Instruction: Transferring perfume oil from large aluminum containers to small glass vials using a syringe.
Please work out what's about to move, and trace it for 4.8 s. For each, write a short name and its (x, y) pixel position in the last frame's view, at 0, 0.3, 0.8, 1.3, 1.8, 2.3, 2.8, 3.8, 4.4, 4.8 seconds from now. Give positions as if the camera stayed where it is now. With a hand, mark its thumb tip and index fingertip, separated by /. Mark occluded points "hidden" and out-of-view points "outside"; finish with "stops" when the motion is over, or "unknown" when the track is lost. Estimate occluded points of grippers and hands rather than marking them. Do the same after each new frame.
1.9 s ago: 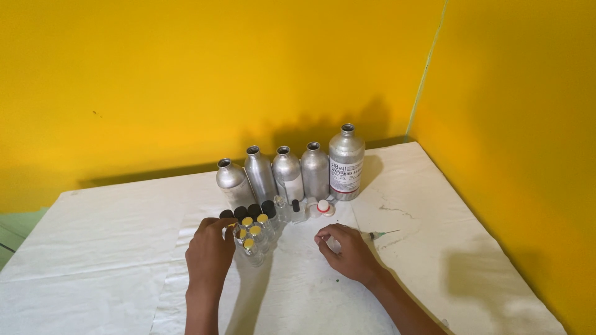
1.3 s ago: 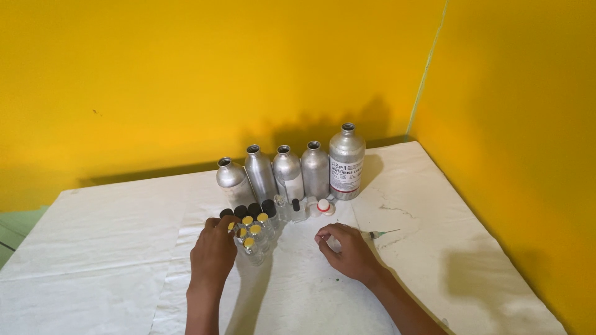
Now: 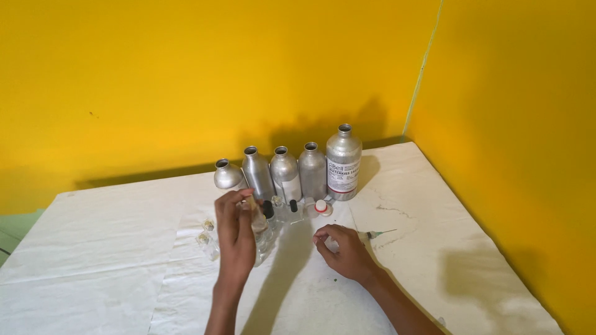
small clear glass vial: (258, 221) (309, 224) (305, 236) (308, 239) (306, 237) (309, 236) (309, 236) (311, 233) (307, 231) (307, 231)
gold vial cap: (249, 201) (300, 204) (304, 217) (306, 220) (306, 219) (324, 207) (327, 218) (323, 224) stops
plastic syringe with needle: (368, 235) (368, 235) (368, 235) (368, 235) (368, 235) (368, 235) (368, 235) hidden (337, 177) (346, 113)
left hand: (247, 209)/(255, 191) (298, 204)/(317, 201) (296, 210)/(312, 221) (305, 213)/(306, 218) (290, 211)/(306, 215) (295, 214)/(311, 218) (295, 215)/(314, 222) (301, 216)/(321, 229) (291, 210)/(314, 220) (292, 211)/(316, 222)
right hand: (317, 243)/(316, 241) (320, 232)/(317, 226) (326, 215)/(323, 215) (321, 219)/(320, 220) (322, 220)/(320, 219) (324, 222)/(321, 200) (321, 220)/(329, 216) (339, 245)/(336, 238) (330, 184)/(325, 173) (353, 108)/(351, 95)

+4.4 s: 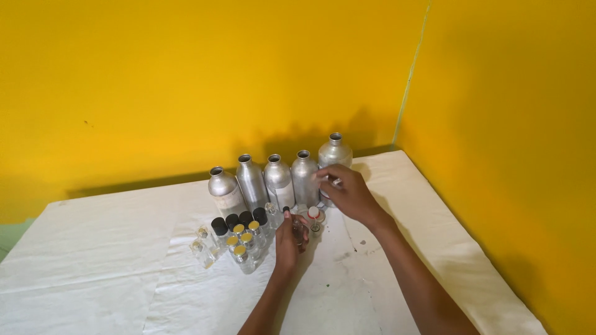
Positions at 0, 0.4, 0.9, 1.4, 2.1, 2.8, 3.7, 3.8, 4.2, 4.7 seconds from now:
plastic syringe with needle: (328, 180) (336, 119) (306, 121) (275, 132) (275, 146) (270, 141) stops
right hand: (321, 186)/(316, 176) (343, 113)/(341, 100) (320, 111)/(309, 113) (281, 118)/(270, 122) (280, 130)/(271, 143) (272, 135)/(263, 143) (270, 135)/(260, 137) (270, 135)/(258, 135) (267, 133)/(256, 124) (266, 135)/(256, 122)

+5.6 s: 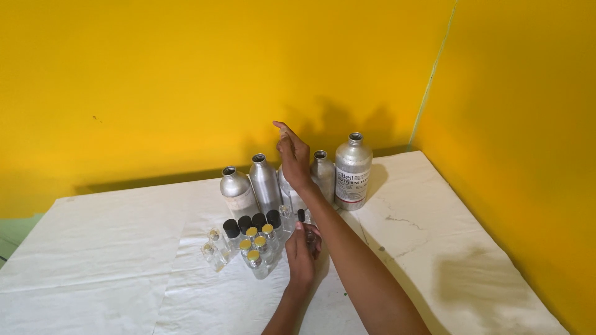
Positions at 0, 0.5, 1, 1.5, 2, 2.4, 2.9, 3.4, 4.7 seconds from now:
right hand: (282, 135)/(272, 123) (281, 133)/(270, 124) (290, 125)/(278, 127) (289, 125)/(276, 126) (289, 125)/(276, 124) (289, 125)/(276, 124) (290, 122)/(277, 121) stops

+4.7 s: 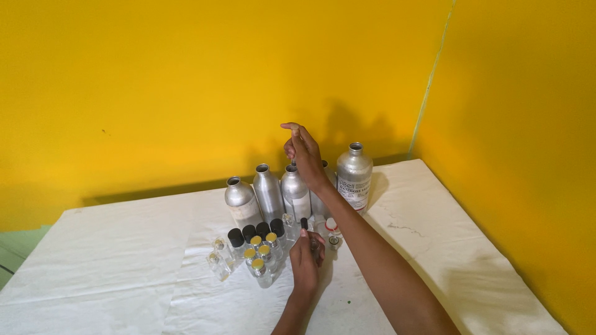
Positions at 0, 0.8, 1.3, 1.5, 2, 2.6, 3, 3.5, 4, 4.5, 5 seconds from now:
small clear glass vial: (315, 248) (315, 248) (315, 247) (315, 247) (315, 247) (315, 248) (315, 248) (314, 247) (314, 247) (322, 235) (319, 233)
plastic syringe with needle: (293, 149) (296, 147) (295, 148) (295, 148) (295, 147) (296, 147) (297, 146) (307, 139) (312, 135) (377, 153) (370, 177)
left hand: (301, 232)/(325, 243) (302, 232)/(325, 242) (302, 231)/(325, 242) (301, 231)/(324, 242) (301, 232)/(325, 242) (301, 232)/(325, 243) (301, 232)/(324, 243) (301, 231)/(323, 242) (300, 231)/(324, 241) (334, 235)/(335, 223) (335, 228)/(330, 218)
right hand: (294, 131)/(279, 127) (296, 123)/(281, 119) (298, 124)/(285, 123) (298, 126)/(284, 124) (297, 124)/(285, 123) (299, 121)/(284, 120) (301, 117)/(287, 116) (301, 140)/(306, 103) (304, 142)/(306, 125) (368, 160)/(369, 142) (367, 168)/(365, 164)

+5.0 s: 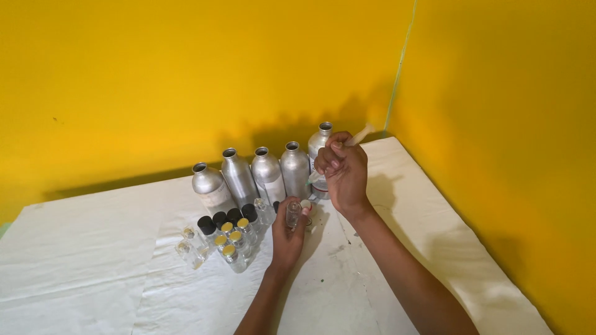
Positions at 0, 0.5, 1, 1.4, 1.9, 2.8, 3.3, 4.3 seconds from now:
small clear glass vial: (292, 215) (291, 215) (297, 226) (294, 227) (293, 227) (295, 226) (297, 225) (299, 229)
plastic syringe with needle: (337, 155) (337, 172) (340, 187) (343, 201) (333, 205) (329, 207) stops
left hand: (307, 209)/(303, 199) (303, 217)/(299, 202) (309, 229)/(302, 216) (305, 229)/(298, 216) (303, 231)/(295, 217) (303, 230)/(298, 216) (301, 232)/(297, 220) (302, 239)/(303, 217)
right hand: (335, 146)/(332, 142) (349, 163)/(335, 163) (336, 189)/(338, 178) (343, 200)/(345, 194) (346, 198)/(331, 199) (360, 185)/(339, 210) (354, 183)/(340, 206) (351, 185)/(337, 210)

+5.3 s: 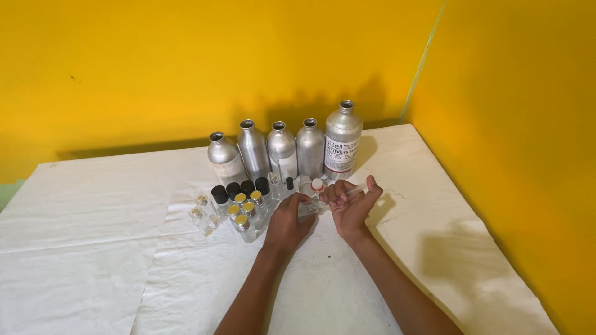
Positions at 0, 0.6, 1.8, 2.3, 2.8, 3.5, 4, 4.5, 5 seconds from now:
right hand: (376, 175)/(348, 198) (384, 175)/(358, 198) (382, 170)/(361, 197) (380, 172)/(361, 196) (389, 171)/(361, 198) (374, 170)/(353, 198) stops

